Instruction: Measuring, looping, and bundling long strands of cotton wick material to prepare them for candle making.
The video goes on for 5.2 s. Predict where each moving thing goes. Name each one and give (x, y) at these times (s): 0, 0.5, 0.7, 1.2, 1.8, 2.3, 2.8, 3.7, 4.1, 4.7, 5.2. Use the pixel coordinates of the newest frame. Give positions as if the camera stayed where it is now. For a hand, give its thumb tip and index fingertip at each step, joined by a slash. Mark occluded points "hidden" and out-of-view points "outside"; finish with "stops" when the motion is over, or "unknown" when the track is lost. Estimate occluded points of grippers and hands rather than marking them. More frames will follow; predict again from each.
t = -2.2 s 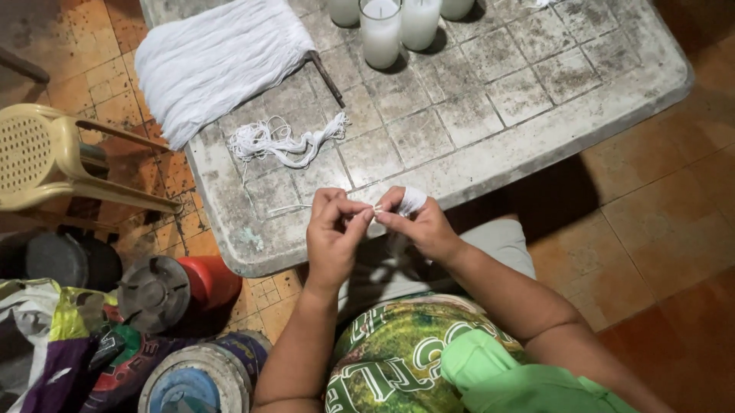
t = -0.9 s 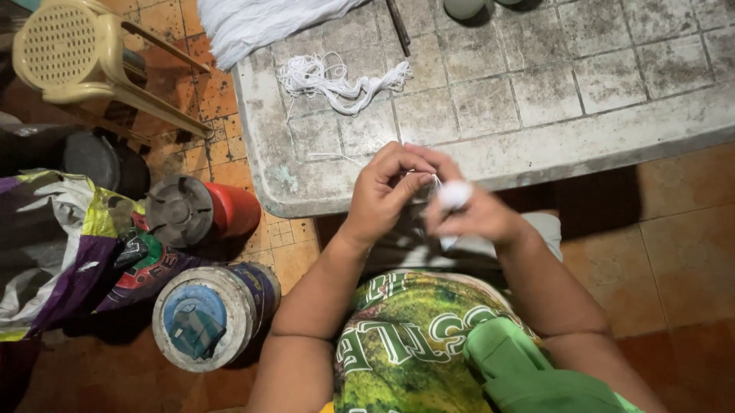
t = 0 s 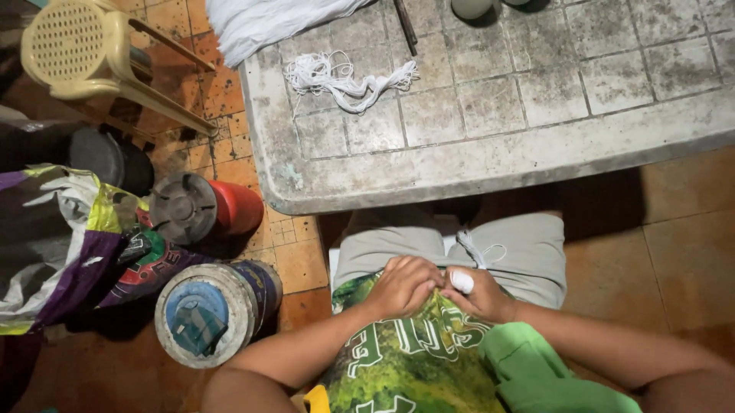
long bundle of aligned white wicks: (462, 281) (437, 266) (435, 258) (449, 126) (444, 139) (473, 139) (675, 201) (554, 114) (563, 112) (545, 122) (627, 143)
single white wick strand: hidden hidden hidden hidden hidden (437, 112) (429, 122) (418, 135) (428, 132) (416, 130) (457, 129)
left hand: (434, 287)/(439, 283) (421, 266)/(424, 265) (419, 256)/(424, 254) (446, 280)/(456, 282) (475, 286)/(481, 278) (422, 134)/(402, 94) (426, 122)/(408, 83) (283, 137)/(282, 136) (323, 155)/(318, 155) (311, 127)/(306, 132) (303, 120)/(298, 103)
right hand: (441, 291)/(448, 293) (422, 274)/(435, 275) (423, 264)/(436, 268) (417, 130)/(423, 124) (413, 76)/(415, 78) (459, 112)/(458, 113) (641, 187)/(643, 180) (525, 117)/(526, 122) (533, 110)/(536, 113) (512, 125)/(515, 130) (571, 128)/(577, 134)

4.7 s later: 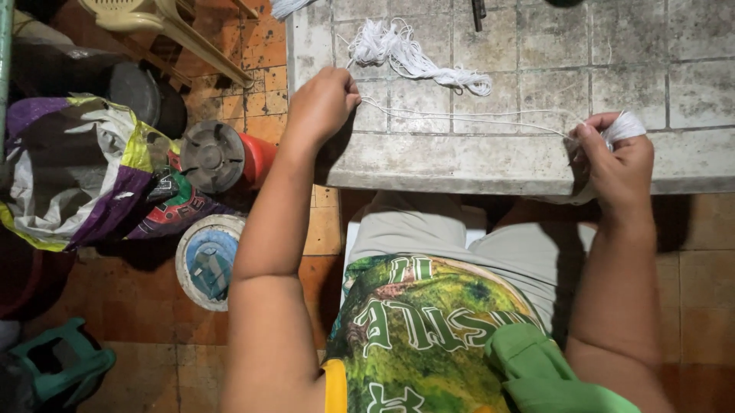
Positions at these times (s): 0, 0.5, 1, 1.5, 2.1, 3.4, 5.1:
long bundle of aligned white wicks: (622, 130) (722, 171) (548, 155) (498, 154) (551, 154) hidden (640, 133)
single white wick strand: (471, 116) (519, 123) (489, 150) (471, 157) (488, 140) hidden hidden
left hand: (357, 96)/(351, 100) (351, 86)/(348, 67) (498, 162)/(503, 137) (492, 165)/(494, 157) (482, 146)/(480, 137) (465, 87)/(454, 64) (464, 76)/(460, 43)
right hand: (582, 127)/(584, 133) (656, 143)/(661, 151) (508, 143)/(506, 144) (477, 156)/(473, 157) (496, 146)/(500, 142) unknown

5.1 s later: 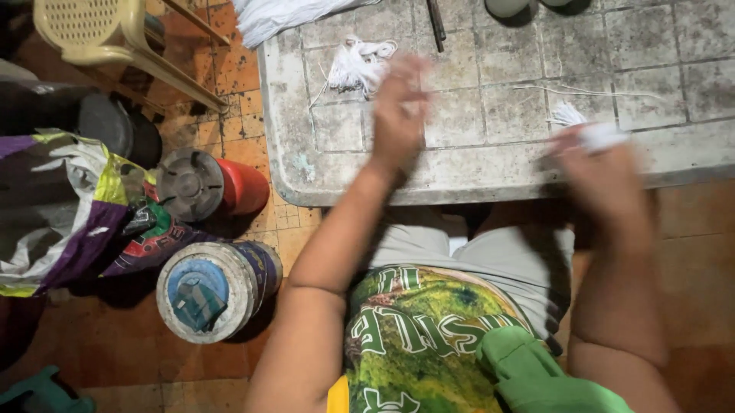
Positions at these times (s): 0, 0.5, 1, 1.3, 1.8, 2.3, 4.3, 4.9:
long bundle of aligned white wicks: (597, 135) (592, 132) (604, 131) (595, 133) (571, 172) (602, 196) hidden (489, 89)
single white wick strand: (586, 92) (448, 128) (454, 134) (449, 138) (471, 130) (503, 135) hidden (431, 108)
left hand: (432, 95)/(425, 65) (348, 133)/(347, 146) (352, 154)/(346, 153) (336, 131)/(332, 135) (342, 122)/(335, 123) (368, 119)/(368, 110) (366, 96)/(352, 73) (429, 95)/(431, 88)
right hand: (579, 142)/(573, 154) (561, 128)/(561, 129) (575, 123)/(580, 125) (564, 124)/(569, 128) (621, 140)/(641, 123) (619, 132)/(610, 123) unknown

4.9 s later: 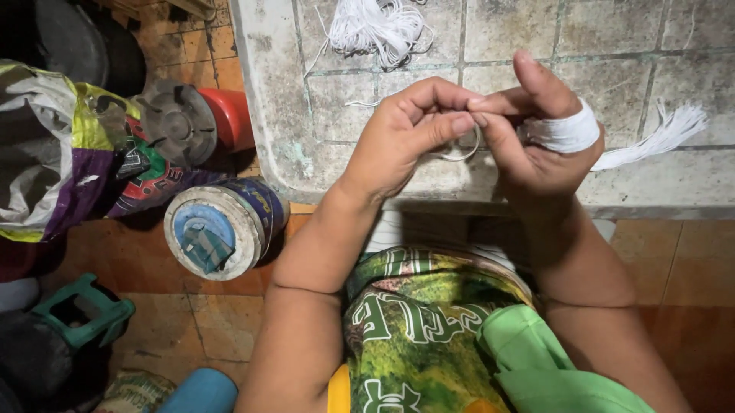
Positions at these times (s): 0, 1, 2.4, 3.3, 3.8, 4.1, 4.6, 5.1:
long bundle of aligned white wicks: (568, 132) (543, 128) (646, 200) hidden hidden (611, 229) (673, 265) (678, 258)
tangled bunch of white wicks: (377, 29) (377, 29) (396, 30) (364, 94) outside (407, 107) stops
single white wick strand: (469, 143) (476, 108) hidden hidden hidden hidden hidden hidden
single white wick strand: hidden hidden hidden hidden hidden (658, 173) (604, 189) (550, 254)
left hand: (468, 124)/(472, 109) (462, 119)/(459, 102) (414, 62)/outside (342, 47)/(346, 55) outside (529, 156)/(539, 126) (405, 187)/(412, 178) (505, 261)/(508, 256)
right hand: (479, 114)/(524, 60) (483, 115)/(483, 113) outside unknown

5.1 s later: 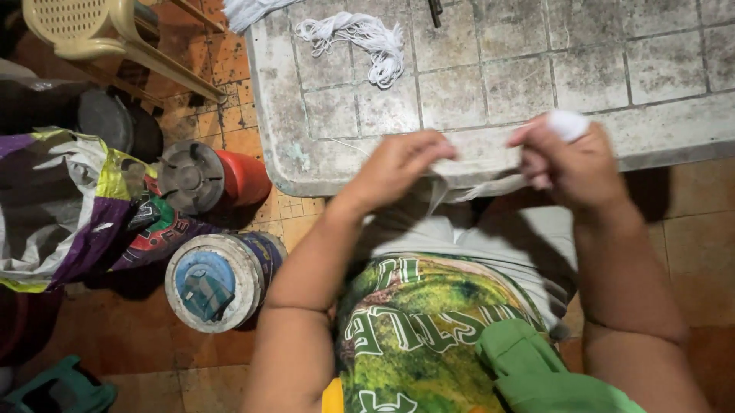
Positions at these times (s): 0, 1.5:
long bundle of aligned white wicks: (565, 126) (608, 123)
single white wick strand: (482, 147) (463, 122)
left hand: (448, 150)/(455, 160) (358, 119)/(351, 119)
right hand: (525, 128)/(513, 145) (587, 108)/(581, 118)

